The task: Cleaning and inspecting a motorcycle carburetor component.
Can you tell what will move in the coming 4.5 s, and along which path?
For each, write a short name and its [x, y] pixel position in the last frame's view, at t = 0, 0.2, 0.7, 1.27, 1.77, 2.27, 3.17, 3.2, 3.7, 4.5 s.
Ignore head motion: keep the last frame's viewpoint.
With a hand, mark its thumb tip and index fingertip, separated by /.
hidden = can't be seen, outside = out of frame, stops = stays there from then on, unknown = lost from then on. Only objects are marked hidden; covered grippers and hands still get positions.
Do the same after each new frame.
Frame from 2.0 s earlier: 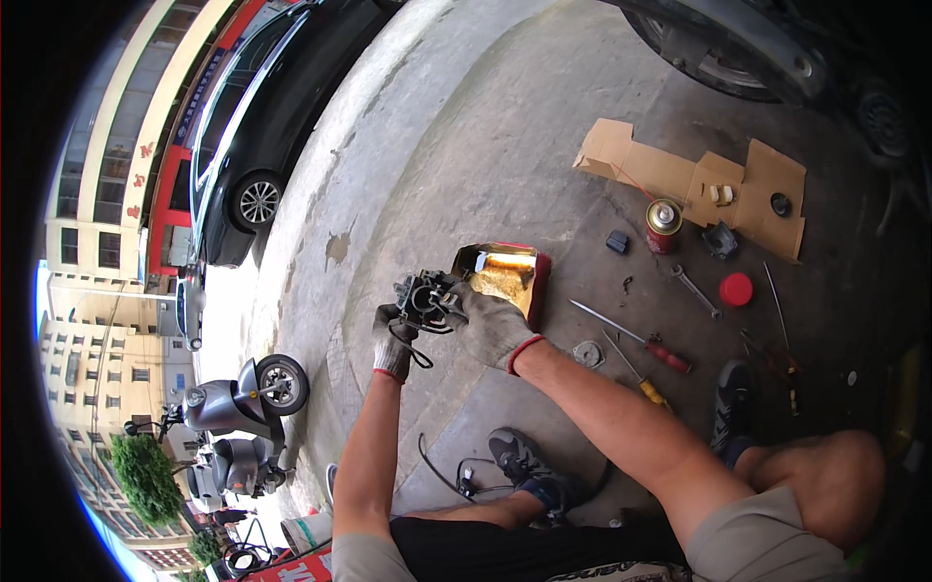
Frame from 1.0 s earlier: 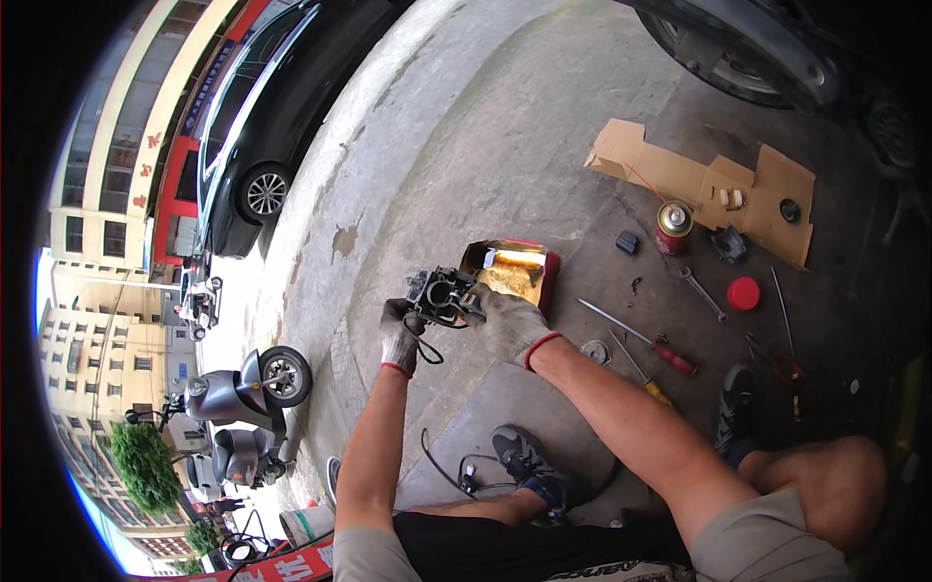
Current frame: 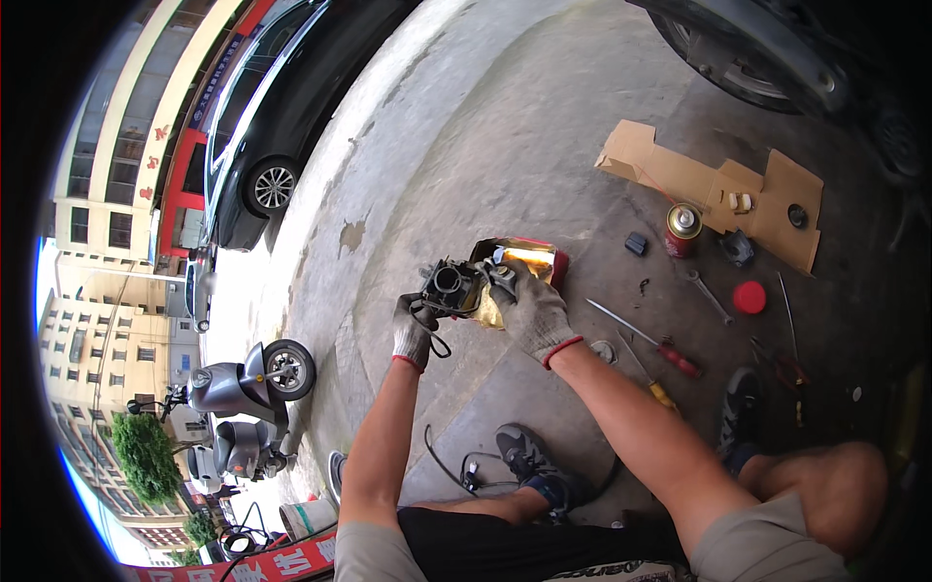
metal carburetor with hoses and wire: [450, 287] [434, 282] [431, 271] [426, 276] [436, 282] [438, 284] [462, 298] [462, 300] [467, 309] [469, 311]
air blow gun on black hose: [501, 276] [492, 293] [485, 288] [488, 290] [502, 278] [499, 294] [516, 299] [510, 303] [499, 305] [498, 308]
left hand: [431, 305]/[427, 299] [430, 296]/[431, 296] [437, 289]/[439, 287] [428, 294]/[431, 294] [433, 297]/[439, 302] [433, 306]/[437, 301] [443, 308]/[436, 301] [442, 308]/[435, 302] [445, 314]/[442, 307] [447, 315]/[444, 308]
right hand: [489, 295]/[496, 274] [488, 303]/[496, 280] [475, 295]/[479, 289] [482, 300]/[495, 287] [489, 291]/[498, 282] [488, 304]/[501, 288] [504, 313]/[517, 293] [503, 313]/[515, 294] [494, 314]/[507, 293] [491, 321]/[502, 295]

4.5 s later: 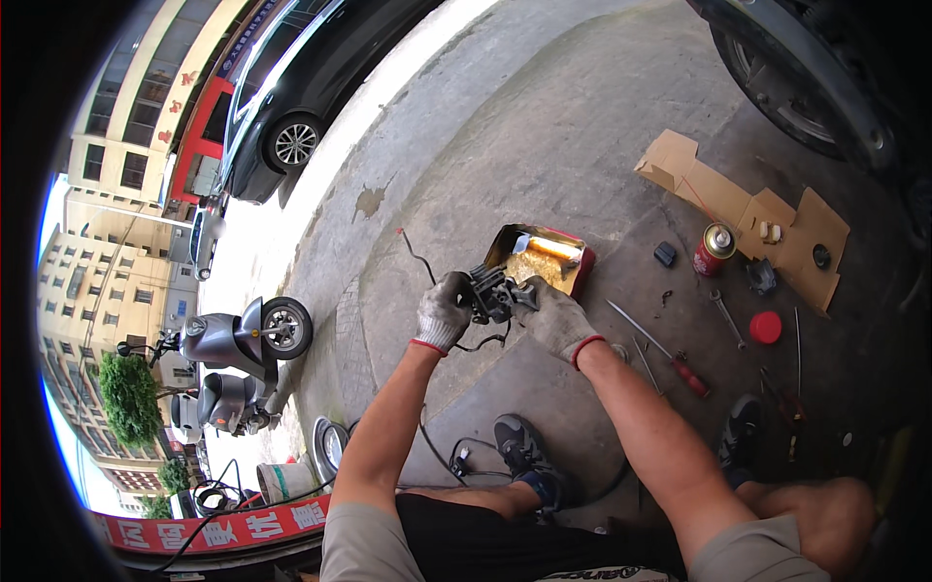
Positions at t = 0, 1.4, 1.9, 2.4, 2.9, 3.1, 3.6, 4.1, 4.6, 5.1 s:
air blow gun on black hose: [524, 295] [525, 309] [527, 314] [522, 302] [528, 291] [532, 286] [510, 321] [531, 299] [532, 307] [516, 314]
right hand: [516, 308]/[529, 283] [517, 322]/[530, 298] [524, 323]/[537, 306] [514, 315]/[526, 293] [516, 305]/[532, 289] [519, 302]/[534, 285] [505, 340]/[510, 308] [526, 316]/[539, 301] [527, 323]/[537, 307] [515, 325]/[527, 307]

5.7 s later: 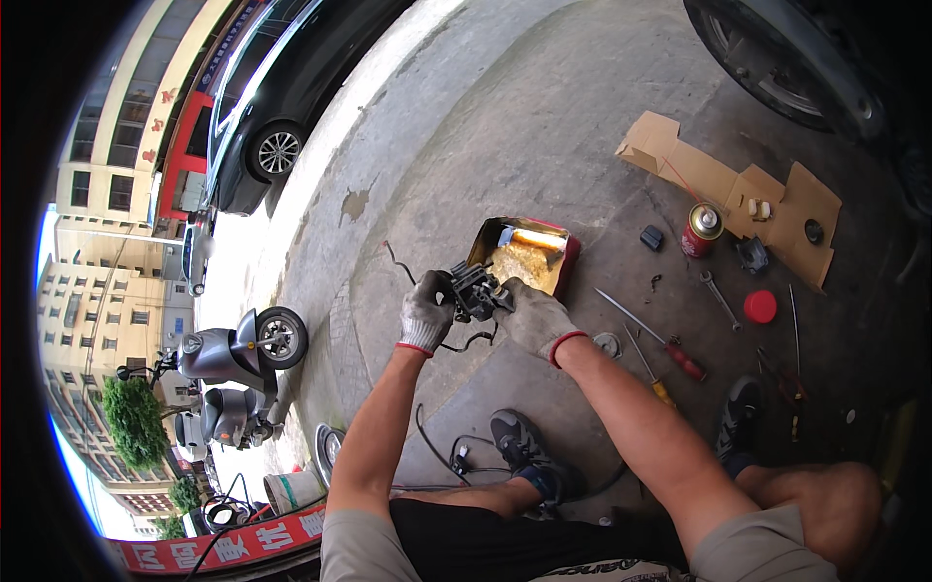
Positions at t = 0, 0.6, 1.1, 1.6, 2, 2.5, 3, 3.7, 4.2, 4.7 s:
metal carburetor with hoses and wire: [473, 291] [473, 280] [471, 277] [475, 278] [469, 280] [465, 278] [460, 272] [456, 343] [482, 373] [484, 371]
air blow gun on black hose: [502, 298] [530, 280] [516, 288] [511, 286] [516, 289] [525, 275] [592, 267] [625, 286] [625, 286] [650, 276]
left hand: [449, 292]/[446, 286] [453, 293]/[440, 282] [456, 294]/[440, 283] [460, 296]/[444, 284] [452, 293]/[438, 283] [450, 284]/[439, 280] [464, 279]/[463, 261] [455, 356]/[467, 331] [483, 395]/[497, 385] [488, 393]/[501, 381]
right hand: [499, 314]/[508, 293] [522, 291]/[534, 271] [509, 299]/[522, 281] [508, 298]/[520, 283] [508, 306]/[521, 286] [508, 289]/[519, 267] [586, 278]/[600, 263] [546, 298]/[544, 290] [573, 308]/[574, 296] [640, 287]/[651, 268]

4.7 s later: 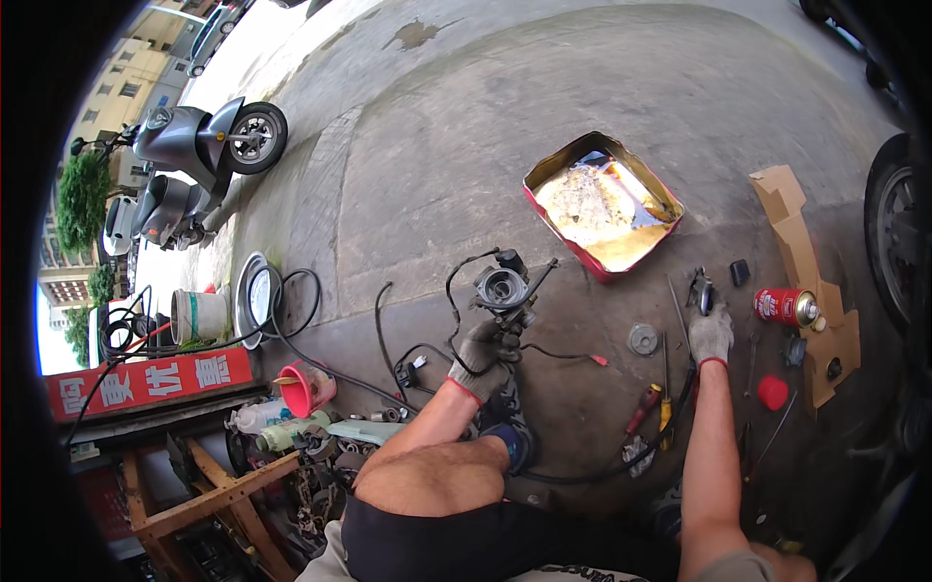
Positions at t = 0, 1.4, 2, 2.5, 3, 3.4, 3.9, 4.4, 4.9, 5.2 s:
metal carburetor with hoses and wire: [502, 290] [444, 273] [547, 323] [552, 323] [546, 320] [553, 322] stops
air blow gun on black hose: [703, 295] [662, 274] [637, 302] [634, 317] [630, 353] [690, 352] [692, 352] [693, 362] stops
left hand: [494, 317]/[515, 312] [436, 303]/[431, 302] [525, 331]/[514, 321] [530, 331]/[522, 320] [523, 329]/[516, 314] [512, 328]/[510, 309] [495, 326]/[494, 306] [462, 305]/[463, 286] [628, 336]/[627, 309] [702, 421]/[702, 407]
right hand: [696, 302]/[712, 291] [644, 289]/[652, 279] [628, 315]/[635, 307] [623, 332]/[636, 314] [624, 368]/[636, 336] [679, 358]/[689, 346] [692, 365]/[698, 353] [833, 430]/[835, 406] [754, 433]/[756, 411] [716, 429]/[713, 413]

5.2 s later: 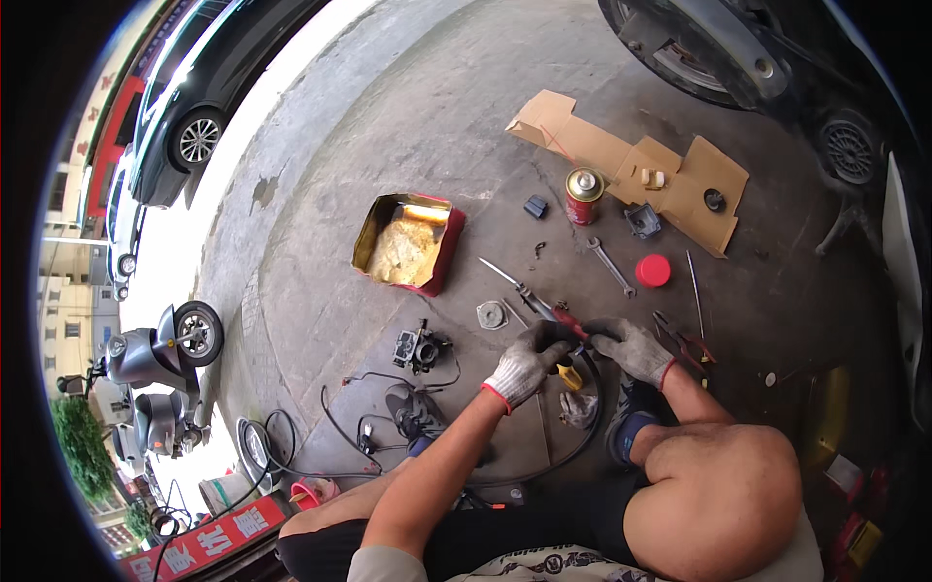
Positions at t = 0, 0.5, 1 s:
left hand: [564, 345]/[565, 333] [577, 339]/[578, 332] [595, 326]/[604, 320]
right hand: [597, 342]/[590, 330] [656, 289]/[652, 280] [610, 329]/[613, 313]

